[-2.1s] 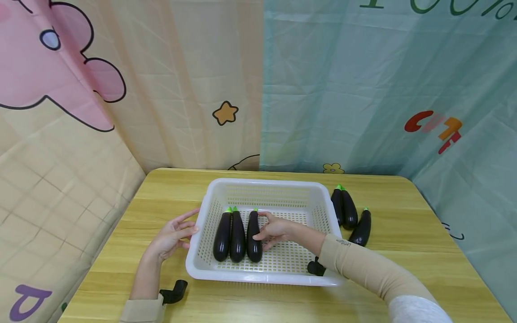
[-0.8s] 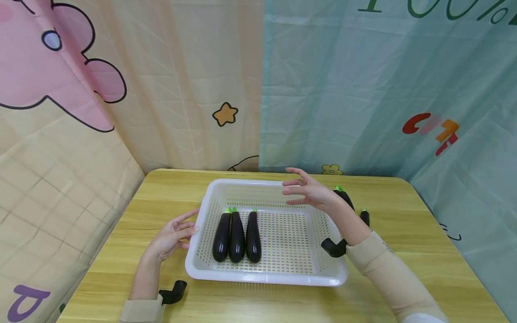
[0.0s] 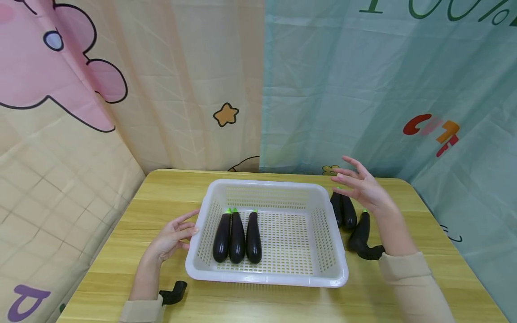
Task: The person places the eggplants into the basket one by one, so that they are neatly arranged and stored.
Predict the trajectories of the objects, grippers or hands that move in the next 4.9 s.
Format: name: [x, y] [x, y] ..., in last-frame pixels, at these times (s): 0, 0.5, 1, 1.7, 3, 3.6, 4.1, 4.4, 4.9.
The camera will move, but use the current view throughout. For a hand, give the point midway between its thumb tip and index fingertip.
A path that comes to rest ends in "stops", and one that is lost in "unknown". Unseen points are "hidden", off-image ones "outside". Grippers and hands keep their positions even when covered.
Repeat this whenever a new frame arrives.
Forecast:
dark purple eggplant: [361, 232] [361, 232] [361, 232] [361, 232] [360, 231] [362, 231] [369, 221] [368, 211] [350, 198]
right hand: [339, 166] [372, 174] [389, 190] [387, 214] [370, 226] [367, 225] [376, 215] [376, 202] [357, 189]

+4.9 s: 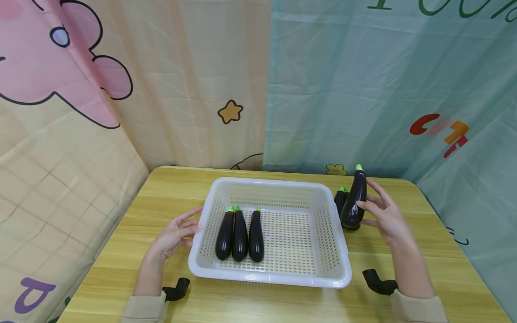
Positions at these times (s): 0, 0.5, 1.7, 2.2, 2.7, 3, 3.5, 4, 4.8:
dark purple eggplant: [355, 199] [325, 202] [275, 210] [270, 221] [272, 230] [271, 232] [272, 235] stops
right hand: [362, 189] [331, 192] [275, 199] [270, 213] [272, 224] [272, 225] [271, 226] [271, 224] [306, 178]

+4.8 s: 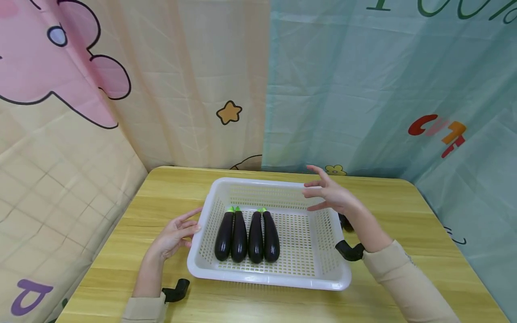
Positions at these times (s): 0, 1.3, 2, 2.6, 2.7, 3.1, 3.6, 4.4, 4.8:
dark purple eggplant: [351, 210] [351, 210] [351, 210] [353, 211] [354, 211] [362, 208] [371, 199] [362, 189] [345, 196]
right hand: [305, 178] [362, 196] [352, 203] [353, 205] [355, 205] [363, 202] [375, 193] [368, 182] [349, 189]

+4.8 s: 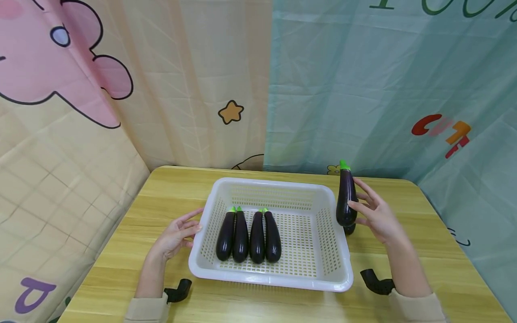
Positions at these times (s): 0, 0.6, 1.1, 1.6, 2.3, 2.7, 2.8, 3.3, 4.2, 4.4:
dark purple eggplant: [347, 196] [314, 212] [297, 224] [290, 234] [290, 239] stops
right hand: [351, 189] [316, 205] [297, 217] [289, 228] [289, 233] [289, 234] [289, 234] [289, 234] [295, 214] [302, 203]

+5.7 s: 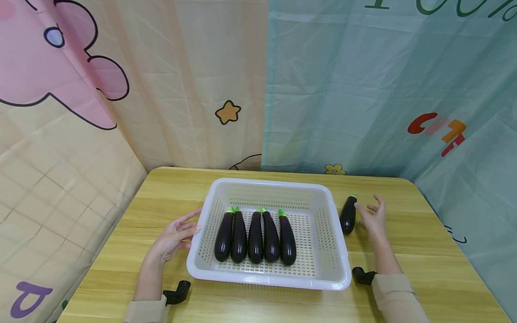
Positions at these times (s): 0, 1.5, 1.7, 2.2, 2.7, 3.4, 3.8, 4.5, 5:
dark purple eggplant: [348, 215] [349, 212] [351, 207] [356, 197] [344, 198] [314, 205] [306, 217] [305, 231] [304, 235]
right hand: [367, 199] [352, 203] [356, 199] [361, 187] [345, 189] [310, 205] [301, 216] [297, 229] [296, 232]

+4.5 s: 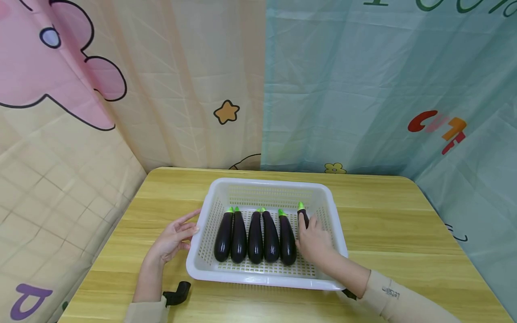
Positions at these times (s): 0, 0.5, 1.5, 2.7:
dark purple eggplant: [305, 231] [304, 235] [303, 237] [311, 241]

